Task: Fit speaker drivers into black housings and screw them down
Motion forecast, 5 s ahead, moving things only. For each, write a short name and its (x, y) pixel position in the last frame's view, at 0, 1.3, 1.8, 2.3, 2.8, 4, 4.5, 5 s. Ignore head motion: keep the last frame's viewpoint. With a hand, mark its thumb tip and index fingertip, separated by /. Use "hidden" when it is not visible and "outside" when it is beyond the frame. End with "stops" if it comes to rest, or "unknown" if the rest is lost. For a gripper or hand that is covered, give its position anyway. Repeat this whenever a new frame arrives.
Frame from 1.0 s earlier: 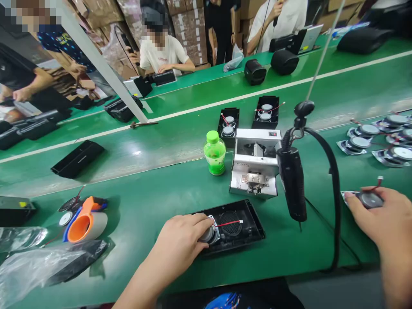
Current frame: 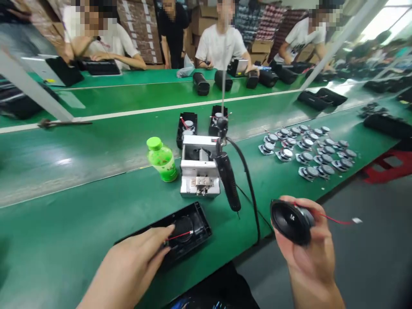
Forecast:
speaker driver with red wire: (292, 221) (179, 232) stops
left hand: (165, 249)/(173, 231) (152, 257)/(161, 247) (151, 256)/(160, 250) (150, 255)/(159, 244) (153, 252)/(159, 242) (153, 253)/(160, 242) (151, 253)/(160, 243) (146, 254)/(154, 234)
right hand: (315, 233)/(285, 207) (190, 232)/(174, 231) (189, 235)/(174, 229) (194, 234)/(176, 229) (192, 233)/(177, 226) (189, 235)/(176, 226) (188, 235)/(178, 230) (201, 219)/(194, 207)

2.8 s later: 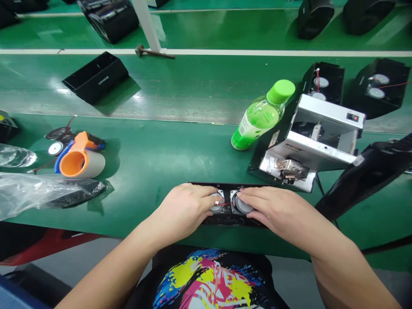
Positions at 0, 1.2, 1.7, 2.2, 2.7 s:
black electric screwdriver: (360, 179) (360, 179) (360, 179) (360, 179) (381, 195)
left hand: (214, 207)/(221, 201) (213, 207)/(221, 202) (211, 206)/(220, 203) (209, 206)/(221, 194) (240, 207)/(246, 195)
right hand: (249, 210)/(238, 196) (249, 211)/(240, 196) (248, 210)/(238, 201) (287, 211)/(291, 196) (379, 190)/(358, 175)

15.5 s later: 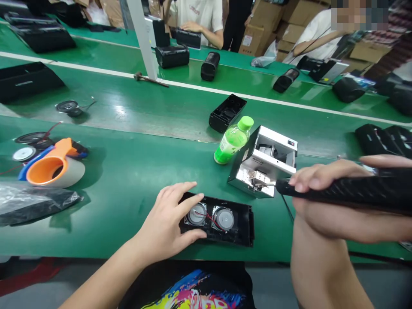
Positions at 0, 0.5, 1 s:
left hand: (201, 228)/(203, 198) (203, 244)/(203, 195) (199, 238)/(205, 193)

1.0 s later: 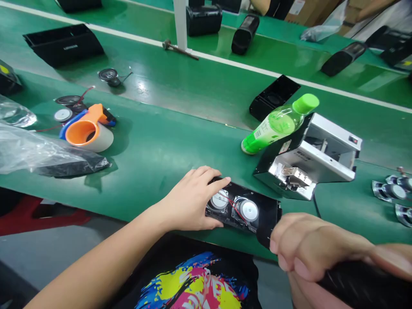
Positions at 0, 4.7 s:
left hand: (218, 223)/(230, 181) (214, 207)/(218, 194)

